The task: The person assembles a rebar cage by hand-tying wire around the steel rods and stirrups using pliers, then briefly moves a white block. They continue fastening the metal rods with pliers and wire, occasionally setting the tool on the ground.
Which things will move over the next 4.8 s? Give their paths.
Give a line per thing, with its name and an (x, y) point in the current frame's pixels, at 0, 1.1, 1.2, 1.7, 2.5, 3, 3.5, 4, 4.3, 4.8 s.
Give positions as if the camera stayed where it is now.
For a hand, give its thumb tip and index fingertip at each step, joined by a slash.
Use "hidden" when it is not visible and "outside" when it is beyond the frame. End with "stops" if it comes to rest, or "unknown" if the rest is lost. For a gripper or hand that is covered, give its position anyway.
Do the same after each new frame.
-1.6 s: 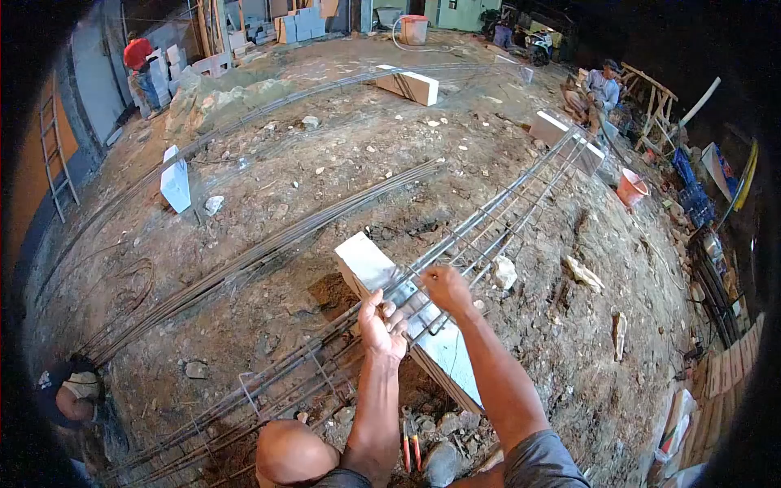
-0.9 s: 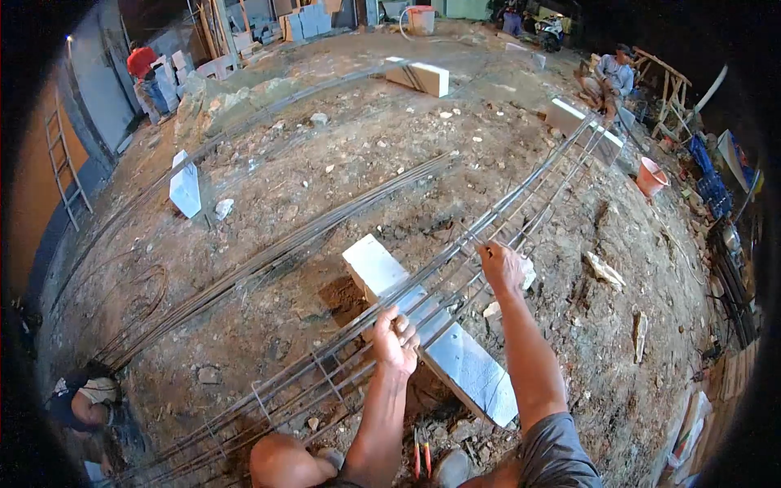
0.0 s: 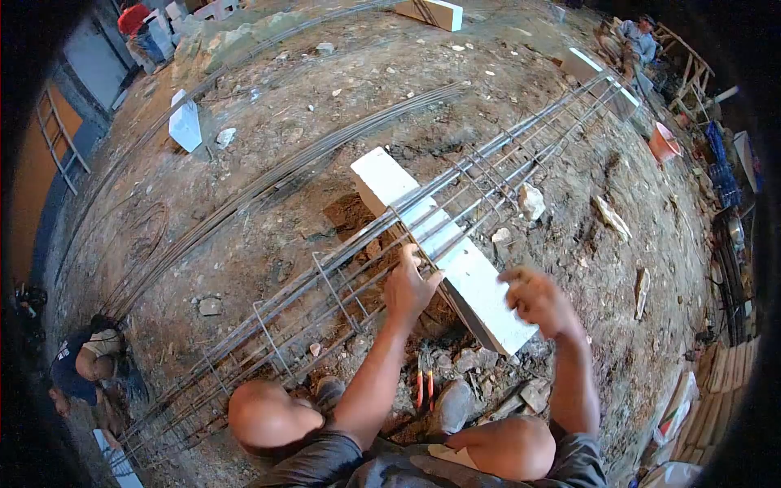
rusty rectangular stirrup: (412, 239) (403, 244) (402, 242) (403, 240) (404, 237) (392, 239) (401, 234) (400, 238) (398, 234) (398, 241)
thin tie wire: (503, 293) (452, 314) (449, 312) (434, 284) (431, 272) (433, 276) (428, 272) (431, 273) stops
left hand: (442, 273)/(413, 248) (438, 274)/(430, 258) (438, 275)/(419, 256) (436, 274)/(423, 255) (436, 274)/(427, 260) (437, 273)/(428, 264) (428, 273)/(428, 262) (425, 277)/(429, 268) stops
right hand: (517, 290)/(504, 285) (450, 319)/(446, 309) (446, 320)/(444, 307) (433, 295)/(435, 283) (435, 289)/(434, 283) (436, 285)/(430, 281) (435, 263)/(424, 274) (435, 277)/(434, 292) (437, 280)/(437, 277) (440, 284)/(442, 285)

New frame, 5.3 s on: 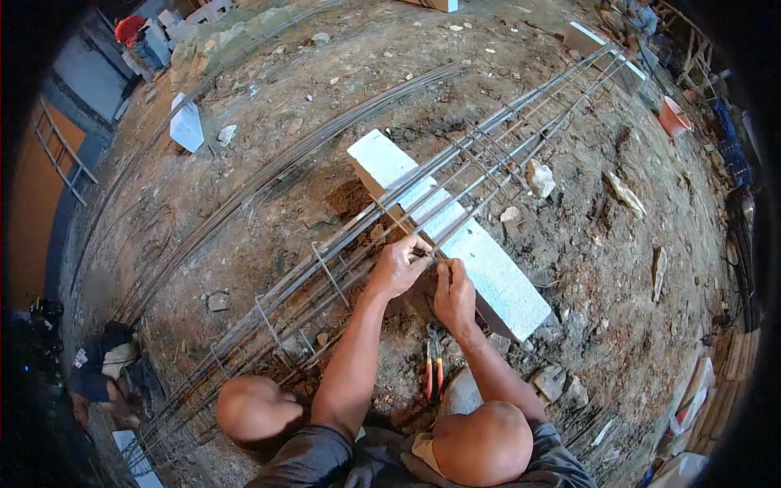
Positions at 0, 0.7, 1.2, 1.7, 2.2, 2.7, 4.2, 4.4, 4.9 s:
left hand: (428, 260)/(427, 251) (435, 263)/(430, 254) (431, 260)/(425, 254) (434, 262)/(427, 255) (432, 264)/(426, 255) (430, 265)/(424, 257) (432, 230)/(430, 237) (437, 223)/(432, 244) (420, 234)/(417, 245)
right hand: (442, 267)/(444, 269) (444, 290)/(442, 278) (438, 273)/(440, 267) (437, 282)/(441, 270) (428, 282)/(433, 272) (422, 265)/(418, 267) (435, 251)/(429, 250) (433, 247)/(429, 246) (415, 245)/(422, 246)

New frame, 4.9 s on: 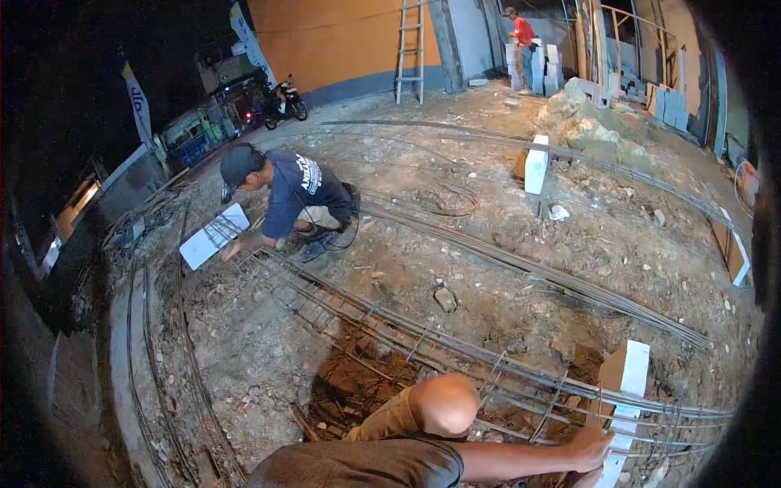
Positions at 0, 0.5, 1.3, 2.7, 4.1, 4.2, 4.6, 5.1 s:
pliers with red and yellow handles: outside outside outside outside outside outside outside (598, 487)
left hand: (607, 434)/(595, 438) (598, 449)/(584, 455) (593, 455)/(587, 453) (592, 450)/(585, 453) stops
right hand: (590, 435)/(587, 439) (593, 456)/(588, 467) (594, 461)/(587, 465) (589, 462)/(584, 467) outside outside outside outside

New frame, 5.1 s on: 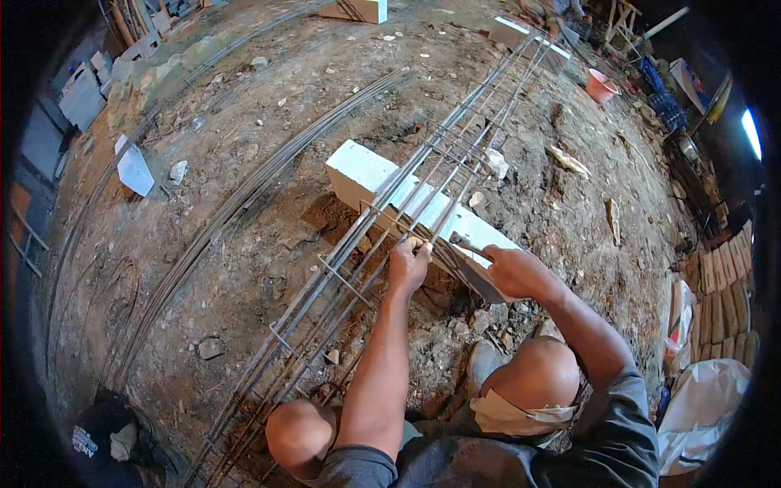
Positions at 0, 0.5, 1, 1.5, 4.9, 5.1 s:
pliers with red and yellow handles: (483, 254) (469, 260) (466, 258) (467, 217) (463, 284) (456, 292)
right hand: (494, 270)/(489, 259) (480, 272)/(484, 269) (469, 270)/(482, 263) (480, 221)/(479, 215) (478, 304)/(485, 298) (477, 293)/(480, 323)

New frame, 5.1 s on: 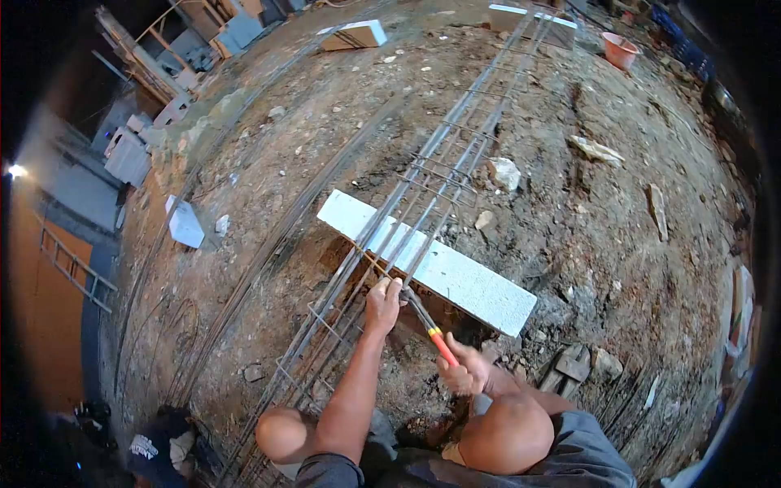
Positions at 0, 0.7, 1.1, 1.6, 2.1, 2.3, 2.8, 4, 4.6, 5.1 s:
pliers with red and yellow handles: (433, 332) (447, 321) (444, 331) (541, 363) (596, 262) (591, 261) (597, 270) hidden (624, 221) (601, 237)
thin tie wire: hidden hidden hidden hidden hidden hidden hidden (637, 179) (631, 158) (554, 208)
left hand: (398, 279)/(402, 286) (380, 311)/(370, 307) (202, 343)/(181, 312) (220, 318)/(211, 289) (248, 268)/(248, 236) (266, 266)/(265, 235) (401, 194)/(381, 161) (595, 231)/(584, 230) (636, 227)/(640, 245) (592, 241)/(597, 251)
right hand: (453, 333)/(448, 366) (456, 342)/(471, 332) (474, 328)/(456, 357) (561, 374)/(562, 374) (630, 269)/(636, 262) (613, 247)/(617, 240) (577, 256)/(583, 250) (637, 166)/(633, 176) (630, 144)/(627, 148) (549, 193)/(542, 201)

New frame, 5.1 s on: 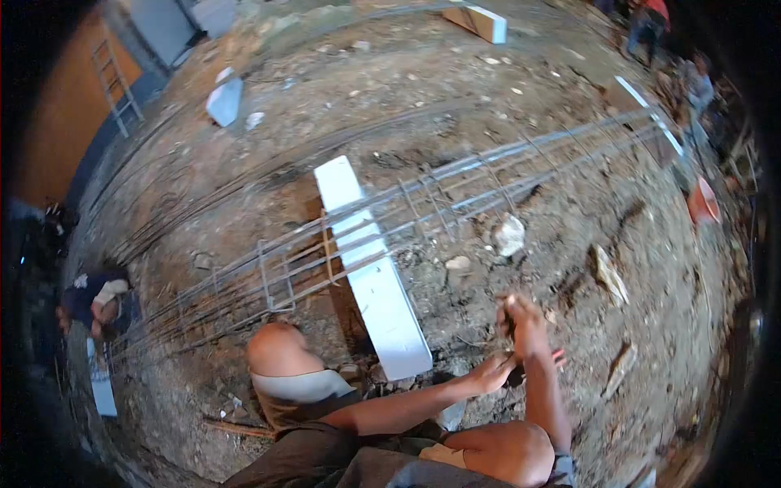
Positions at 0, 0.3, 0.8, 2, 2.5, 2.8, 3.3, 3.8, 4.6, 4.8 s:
grey rectangular stirrup: (412, 210) (412, 210) (405, 211) (395, 212) (394, 210) (390, 211) (396, 210) (411, 207) stops
thin tie wire: (505, 311) (461, 278) (406, 246) (416, 252) (414, 244) (402, 236) (410, 246) (414, 248) (416, 247) (418, 243)
left hand: (521, 362)/(521, 371) (441, 289)/(433, 274) (401, 256)/(399, 241) (411, 249)/(397, 240) (410, 249)/(400, 243) (398, 256)/(394, 240) (406, 254)/(401, 242) (411, 249)/(401, 242) stops
right hand: (511, 295)/(501, 297) (468, 276)/(460, 280) (414, 246)/(413, 240) (420, 273)/(419, 258) (422, 244)/(426, 244) (403, 229)/(410, 234) (418, 249)/(420, 254) (420, 244)/(422, 252) (422, 244)/(415, 241) (429, 242)/(432, 238)

